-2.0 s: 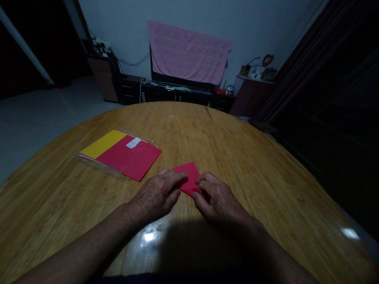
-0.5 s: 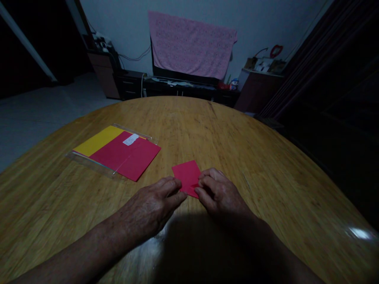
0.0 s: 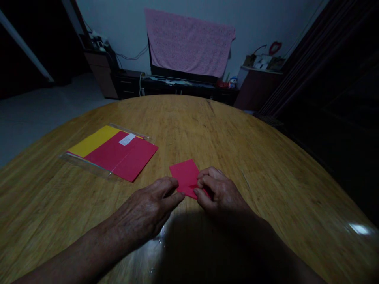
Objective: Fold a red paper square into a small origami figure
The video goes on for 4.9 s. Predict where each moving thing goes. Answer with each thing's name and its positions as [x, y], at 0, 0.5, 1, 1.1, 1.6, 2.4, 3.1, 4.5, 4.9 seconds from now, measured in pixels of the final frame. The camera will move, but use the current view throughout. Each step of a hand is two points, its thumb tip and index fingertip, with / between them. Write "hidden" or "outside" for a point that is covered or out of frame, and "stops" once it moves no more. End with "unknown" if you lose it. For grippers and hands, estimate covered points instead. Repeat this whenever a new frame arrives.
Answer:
right hand: [198, 189]/[199, 191] [197, 197]/[201, 200] [197, 200]/[203, 206] [198, 200]/[204, 206] [198, 192]/[202, 201] [199, 189]/[204, 199] [197, 193]/[206, 197] [203, 205]/[214, 212] [204, 193]/[213, 203]

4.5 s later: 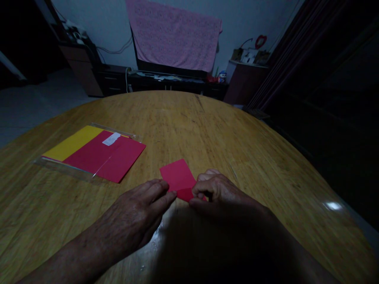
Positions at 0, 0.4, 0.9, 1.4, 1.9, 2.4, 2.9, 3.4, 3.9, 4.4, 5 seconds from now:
right hand: [192, 200]/[203, 204] [193, 187]/[202, 196] [193, 185]/[201, 194] [195, 185]/[202, 193] [195, 185]/[201, 192] [196, 186]/[202, 193] [195, 186]/[201, 192] [194, 187]/[197, 188] [203, 171]/[203, 175] [191, 185]/[197, 192] [191, 183]/[196, 190]

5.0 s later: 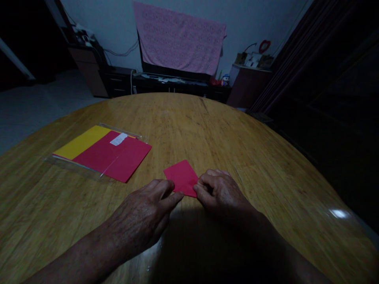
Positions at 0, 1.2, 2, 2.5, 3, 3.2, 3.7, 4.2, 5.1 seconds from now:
folded red paper: [183, 178] [183, 179] [183, 178] [183, 178] [182, 177] [184, 179] [185, 180] [176, 178] [175, 182]
left hand: [166, 208]/[183, 198] [167, 206]/[182, 198] [165, 206]/[180, 200] [165, 206]/[182, 199] [164, 207]/[181, 200] [164, 207]/[180, 201] [167, 208]/[180, 200] [171, 213]/[183, 211] unknown
right hand: [196, 185]/[201, 192] [197, 185]/[204, 193] [196, 186]/[200, 187] [191, 189]/[195, 186] [190, 192]/[195, 185] [199, 194]/[199, 185] [204, 201]/[201, 183] [206, 181]/[200, 184] [189, 193]/[179, 184]

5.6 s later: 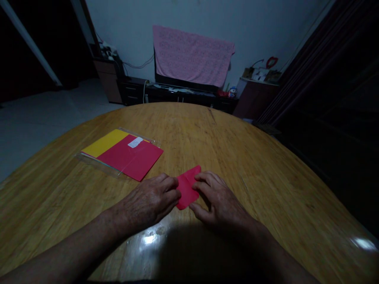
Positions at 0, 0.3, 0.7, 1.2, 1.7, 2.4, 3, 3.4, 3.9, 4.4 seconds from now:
left hand: [177, 200]/[179, 199] [179, 201]/[179, 201] [180, 200]/[178, 200] [179, 199]/[181, 200] [179, 206]/[182, 205] [180, 193]/[186, 192] [185, 190]/[184, 196] [183, 189]/[184, 195] [184, 186]/[183, 193] [184, 186]/[184, 193]
right hand: [192, 203]/[191, 190] [189, 207]/[188, 195] [188, 203]/[188, 203] [191, 203]/[191, 200] [210, 205]/[191, 184] [199, 201]/[194, 197] [198, 200]/[195, 197] [203, 197]/[197, 197] stops

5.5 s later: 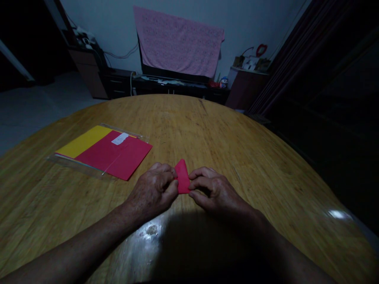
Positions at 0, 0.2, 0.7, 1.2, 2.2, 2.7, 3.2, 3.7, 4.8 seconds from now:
left hand: [175, 181]/[175, 188] [175, 181]/[175, 188] [176, 181]/[176, 185] [177, 180]/[176, 184] [175, 179]/[174, 183] [173, 179]/[173, 182] [166, 186]/[167, 188] [168, 181]/[166, 186] [165, 181]/[160, 182]
right hand: [192, 192]/[189, 192] [192, 191]/[189, 192] [193, 191]/[189, 192] [202, 189]/[188, 191] [201, 195]/[185, 199] [197, 196]/[181, 196] [197, 200]/[183, 200] [195, 198]/[179, 198] [194, 198]/[178, 196]

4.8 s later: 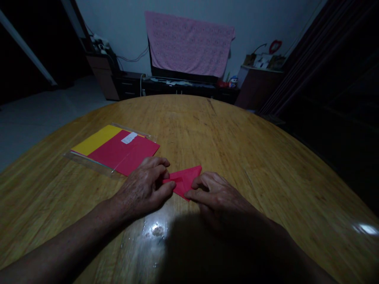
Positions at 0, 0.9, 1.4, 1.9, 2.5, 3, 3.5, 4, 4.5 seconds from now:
left hand: [172, 182]/[167, 183] [168, 180]/[161, 185] [170, 183]/[164, 186] [182, 195]/[171, 186] [184, 193]/[174, 185] [187, 196]/[177, 188] [185, 195]/[179, 191] [185, 194]/[177, 189] [184, 193]/[176, 189]
right hand: [202, 202]/[185, 198] [202, 201]/[186, 198] [202, 199]/[187, 198] [201, 200]/[186, 197] [201, 199]/[190, 201] [202, 199]/[191, 202] [201, 201]/[191, 203] [202, 200]/[190, 203] [201, 202]/[187, 202]

